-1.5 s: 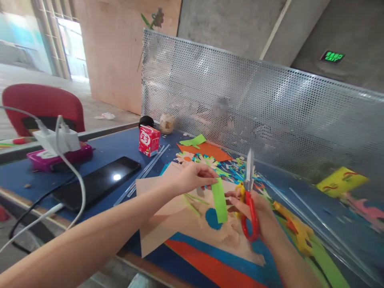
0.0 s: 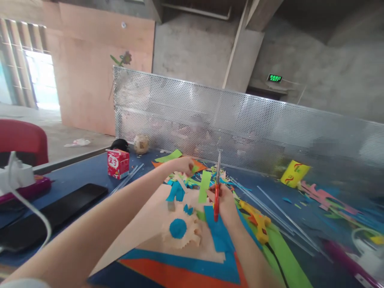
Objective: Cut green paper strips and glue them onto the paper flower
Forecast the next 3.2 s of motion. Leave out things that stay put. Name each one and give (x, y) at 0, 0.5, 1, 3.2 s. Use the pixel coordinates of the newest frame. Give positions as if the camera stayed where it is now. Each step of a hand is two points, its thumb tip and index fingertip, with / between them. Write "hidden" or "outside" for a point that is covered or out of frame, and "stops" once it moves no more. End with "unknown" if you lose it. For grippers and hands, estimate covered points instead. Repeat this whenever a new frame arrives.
red and yellow handled scissors: (217, 187) (210, 191) (201, 202) (200, 208)
folded lime green paper: (205, 186) (196, 195) (188, 194) (157, 244)
left hand: (197, 169)/(197, 169) (197, 182)/(191, 188) (184, 185)/(182, 189) (177, 169)/(178, 178)
right hand: (206, 184)/(206, 185) (200, 190)/(201, 193) (189, 207)/(195, 204) (187, 208)/(194, 214)

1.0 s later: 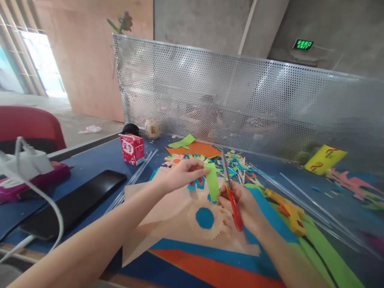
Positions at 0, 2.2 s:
folded lime green paper: (212, 182) (185, 233)
left hand: (210, 173)/(206, 177) (201, 155)/(202, 165)
right hand: (217, 197)/(222, 193) (214, 198)/(221, 203)

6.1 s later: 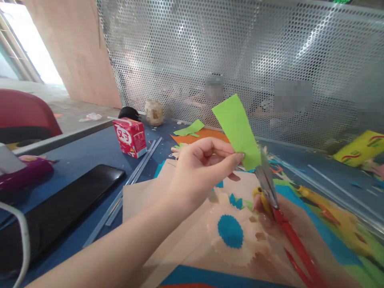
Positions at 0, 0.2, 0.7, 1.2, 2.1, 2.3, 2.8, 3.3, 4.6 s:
red and yellow handled scissors: (275, 211) (276, 212) (274, 210) (274, 210) (279, 212) (280, 212) (279, 214) (283, 217) (282, 217)
folded lime green paper: (238, 131) (238, 131) (237, 130) (237, 132) (240, 131) (241, 131) (242, 130) (249, 130) (251, 130)
left hand: (247, 158)/(238, 160) (246, 156)/(237, 160) (244, 155)/(236, 158) (244, 155)/(235, 159) (248, 155)/(237, 160) (247, 156)/(237, 159) (247, 154)/(238, 158) (250, 159)/(248, 153) (249, 158)/(246, 154)
right hand: (248, 213)/(255, 212) (251, 208)/(257, 213) (247, 211)/(254, 211) (249, 208)/(257, 214) (252, 208)/(258, 214) (252, 209)/(260, 215) (256, 208)/(259, 213) (257, 209)/(269, 216) (255, 208)/(267, 220)

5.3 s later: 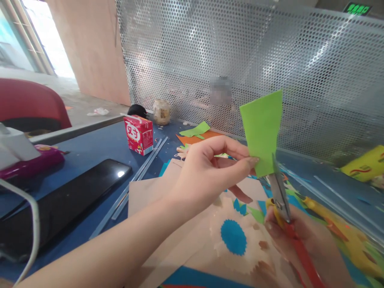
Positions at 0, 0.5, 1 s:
left hand: (261, 160)/(254, 165) (268, 163)/(250, 165) (268, 165)/(251, 166)
right hand: (261, 213)/(268, 228) (257, 216)/(272, 232) (261, 212)/(274, 234)

